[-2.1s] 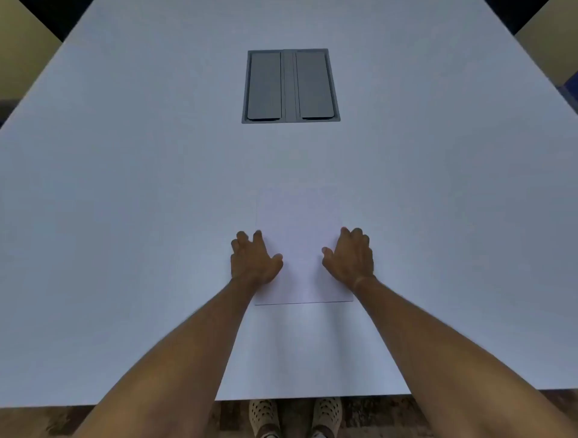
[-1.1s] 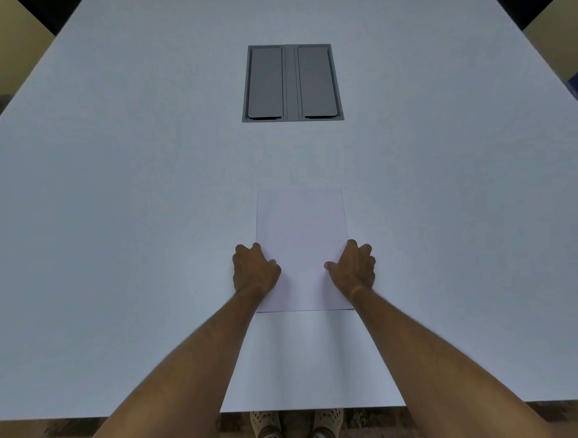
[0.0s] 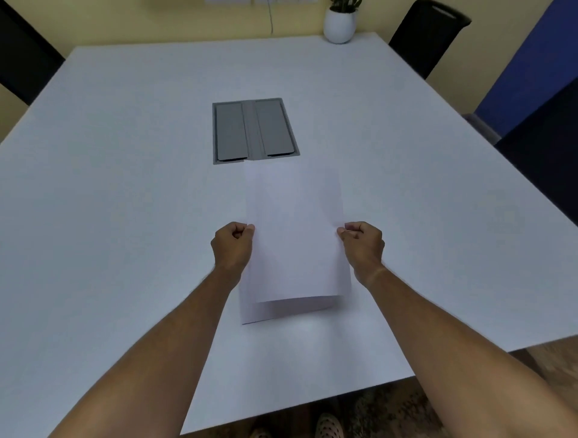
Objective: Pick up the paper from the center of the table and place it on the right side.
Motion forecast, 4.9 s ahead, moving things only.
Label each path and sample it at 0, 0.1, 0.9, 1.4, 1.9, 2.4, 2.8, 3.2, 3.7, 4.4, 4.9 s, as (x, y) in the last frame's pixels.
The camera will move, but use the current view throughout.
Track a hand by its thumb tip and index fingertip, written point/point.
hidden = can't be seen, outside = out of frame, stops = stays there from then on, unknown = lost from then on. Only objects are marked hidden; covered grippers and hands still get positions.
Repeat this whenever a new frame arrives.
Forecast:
white paper sheet: (295, 229) (305, 226) (553, 230) outside outside (562, 142) (543, 126) (538, 150) (518, 173) (491, 195) (487, 194)
left hand: (249, 226)/(252, 232) (255, 219)/(257, 224) (448, 201)/(451, 209) (549, 176)/(549, 183) (510, 151)/(511, 156) (498, 145)/(502, 150) (482, 153)/(488, 158) (464, 144)/(463, 147) (449, 180)/(450, 185) (438, 198)/(439, 202) (434, 197)/(436, 198)
right hand: (340, 229)/(343, 227) (353, 226)/(357, 221) outside outside outside (577, 151)/(572, 154) (562, 163)/(561, 166) (566, 155)/(553, 157) (554, 166)/(548, 169) (518, 190)/(519, 189) (513, 191)/(522, 190)

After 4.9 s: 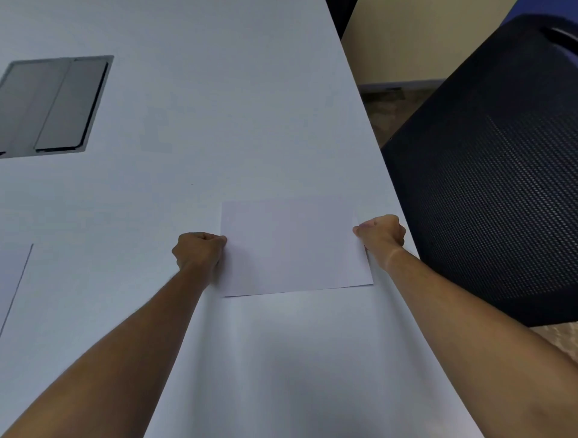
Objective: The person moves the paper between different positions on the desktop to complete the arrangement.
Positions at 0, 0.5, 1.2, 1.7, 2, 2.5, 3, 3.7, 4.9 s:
white paper sheet: (293, 244) (288, 243) (286, 242) (275, 239) stops
white paper sheet: (9, 280) (9, 280) (9, 280) (9, 280) (9, 280) (9, 280) (9, 280) (9, 280) (26, 315)
left hand: (224, 239)/(222, 242) (220, 236)/(218, 240) (218, 237)/(217, 241) (230, 227)/(214, 217) (245, 238)/(207, 188) (122, 273)/(21, 197) outside outside outside
right hand: (359, 232)/(363, 235) (353, 229)/(354, 232) (353, 230)/(353, 234) (343, 217)/(350, 212) (304, 224)/(328, 176) (193, 249)/(220, 157) outside outside outside

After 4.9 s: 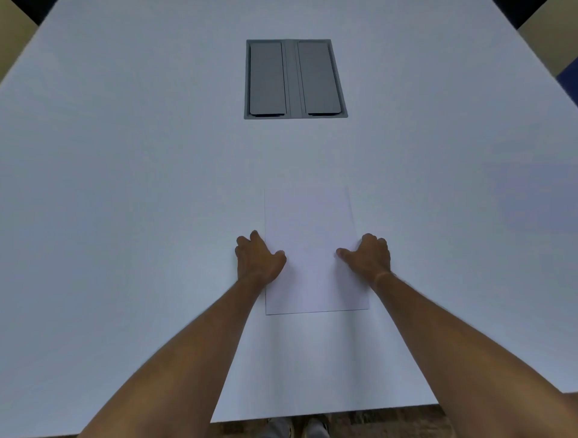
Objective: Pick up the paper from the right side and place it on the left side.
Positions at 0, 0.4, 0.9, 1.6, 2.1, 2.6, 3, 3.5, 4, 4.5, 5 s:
white paper sheet: (312, 247) (313, 247) (314, 248) (314, 231) (270, 214) (106, 249) outside outside outside outside outside
left hand: (281, 252)/(255, 237) (280, 250)/(263, 240) (278, 244)/(265, 235) (264, 229)/(266, 230) (201, 217)/(202, 220) outside outside outside outside outside outside
right hand: (339, 250)/(360, 247) (339, 254)/(360, 245) (353, 241)/(359, 237) (360, 224)/(361, 227) (324, 206)/(330, 208) (183, 224)/(188, 224) outside outside outside outside outside

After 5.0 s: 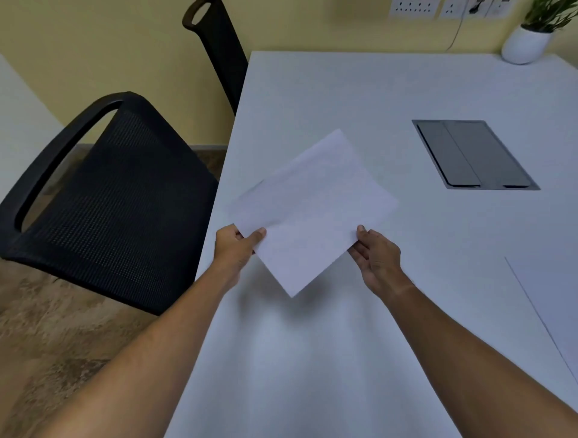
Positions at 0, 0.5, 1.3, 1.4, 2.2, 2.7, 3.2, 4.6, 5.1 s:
white paper sheet: (312, 210) (298, 241) (298, 236) (296, 237) (297, 240) (297, 242) (307, 242) stops
left hand: (264, 231)/(256, 233) (240, 237)/(239, 231) (247, 230)/(243, 230) (248, 230)/(242, 230) (250, 235)/(243, 236) (249, 235)/(241, 234) (303, 232)/(283, 200) outside outside
right hand: (357, 229)/(356, 229) (371, 225)/(368, 227) (351, 238)/(351, 238) (349, 240)/(351, 240) (352, 243)/(355, 241) (352, 245)/(354, 243) (346, 234)/(363, 210) outside outside

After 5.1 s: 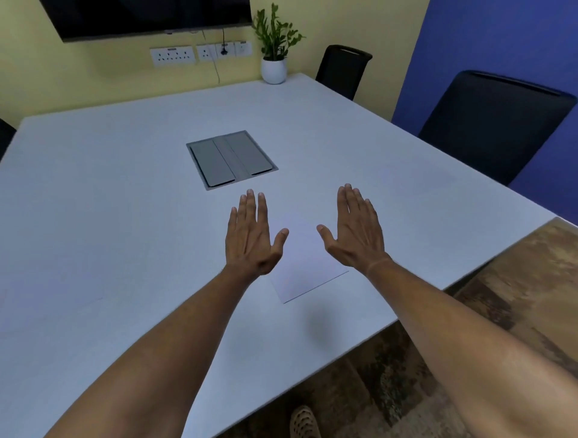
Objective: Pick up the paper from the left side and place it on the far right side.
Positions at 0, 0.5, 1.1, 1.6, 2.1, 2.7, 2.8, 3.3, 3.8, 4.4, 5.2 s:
white paper sheet: (301, 253) (301, 253) (291, 263) (288, 265) (288, 263) (288, 263) (288, 264) (284, 257) (285, 223) (332, 161) (535, 154)
left hand: (282, 227)/(258, 192) (284, 221)/(259, 199) (287, 256)/(257, 246) (275, 259)/(260, 262) (270, 256)/(263, 258) (266, 255)/(265, 256) (267, 254)/(265, 254) (265, 247)/(263, 249) (269, 218)/(267, 216) (309, 142)/(309, 141) (508, 113)/(505, 121)
right hand: (322, 224)/(345, 187) (315, 215)/(326, 186) (313, 241)/(320, 233) (313, 246)/(320, 235) (312, 245)/(321, 235) (312, 245)/(320, 235) (312, 245)/(320, 235) (318, 225)/(323, 225) (326, 198)/(326, 197) (383, 140)/(386, 140) outside

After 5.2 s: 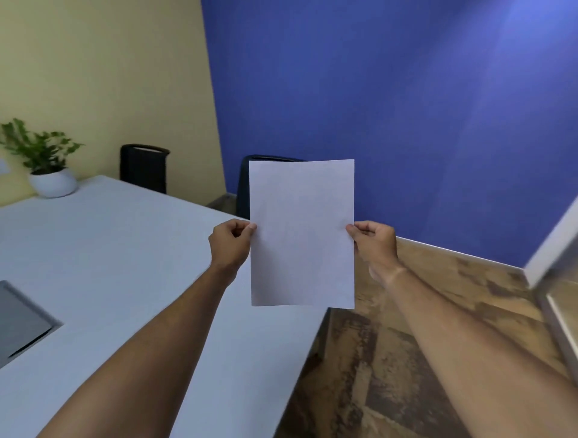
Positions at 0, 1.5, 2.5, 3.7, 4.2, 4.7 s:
white paper sheet: (302, 233) (374, 150) (298, 127) (198, 132) (156, 144) (116, 152)
left hand: (251, 224)/(253, 230) (349, 144)/(351, 148) (282, 125)/(282, 128) (192, 136)/(194, 137) (148, 149)/(151, 149) (112, 160)/(116, 160)
right hand: (348, 227)/(347, 229) (395, 147)/(395, 147) (309, 121)/(308, 123) (199, 125)/(199, 124) (153, 134)/(153, 136) (123, 144)/(127, 151)

